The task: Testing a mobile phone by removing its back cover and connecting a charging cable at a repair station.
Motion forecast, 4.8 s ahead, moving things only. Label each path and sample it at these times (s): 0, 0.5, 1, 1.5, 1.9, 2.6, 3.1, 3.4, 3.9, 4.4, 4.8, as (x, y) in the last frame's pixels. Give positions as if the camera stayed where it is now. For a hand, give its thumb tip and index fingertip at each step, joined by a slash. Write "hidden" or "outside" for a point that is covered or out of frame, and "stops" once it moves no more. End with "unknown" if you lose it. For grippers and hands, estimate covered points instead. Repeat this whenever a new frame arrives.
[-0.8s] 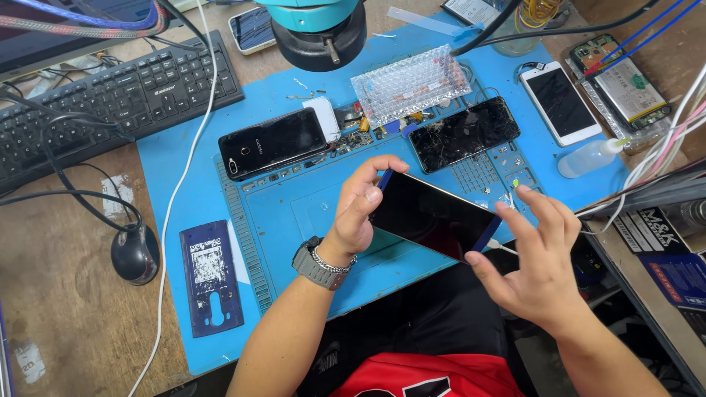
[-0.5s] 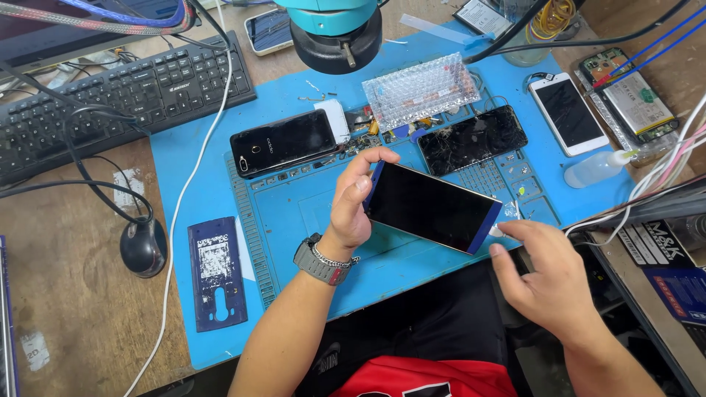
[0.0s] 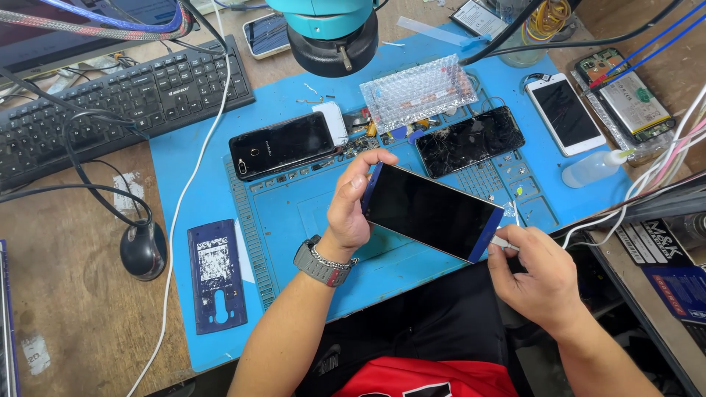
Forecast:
dark blue LG smartphone: (431, 213) (429, 213) (427, 231) (398, 221) (391, 220) (387, 218) (394, 225) (398, 225) (397, 225) (397, 224) (396, 219)
white charging cable: (503, 244) (575, 247) stops
left hand: (365, 177)/(396, 162) (362, 179)/(394, 163) (373, 162)/(399, 154) (374, 163)/(420, 159) (368, 156)/(412, 160) (361, 154)/(407, 172) (371, 160)/(416, 189) (373, 161)/(414, 180) (369, 163)/(414, 172) (371, 162)/(417, 174) (386, 168)/(388, 155)
right hand: (498, 241)/(497, 241) (492, 260)/(479, 238) (459, 264)/(454, 242) (419, 278)/(416, 259) (401, 255)/(404, 255) (392, 258)/(382, 248) (407, 268)/(385, 234) (404, 267)/(382, 234) (402, 263)/(378, 239) (402, 269)/(385, 240) (398, 262)/(391, 237)

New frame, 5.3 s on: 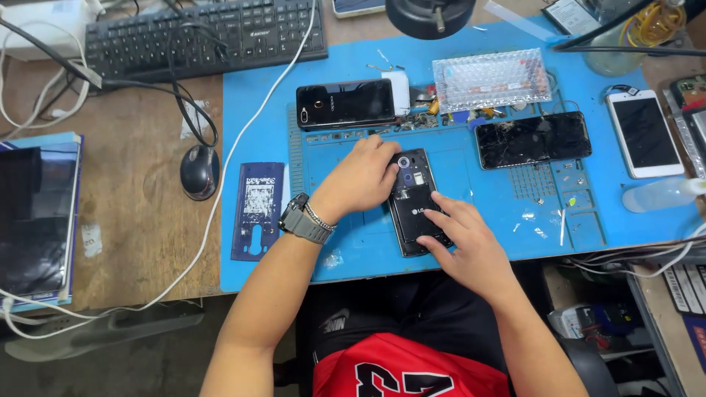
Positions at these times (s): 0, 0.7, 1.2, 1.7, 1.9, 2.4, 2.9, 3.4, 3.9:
dark blue LG smartphone: (416, 203) (406, 162) (401, 178) (402, 184) (402, 187) (405, 185) (406, 184) (395, 188) (439, 178)
black LG phone battery: (418, 214) (400, 175) (404, 192) (391, 169) (406, 151) (405, 172) (407, 171) (398, 173) (440, 166)
left hand: (394, 166)/(398, 149) (404, 191)/(415, 162) (396, 216)/(408, 179) (389, 167)/(393, 162) (381, 147)/(383, 142) (391, 180)/(391, 161) (388, 194)/(390, 147) (395, 207)/(386, 151) (432, 212)/(428, 194)

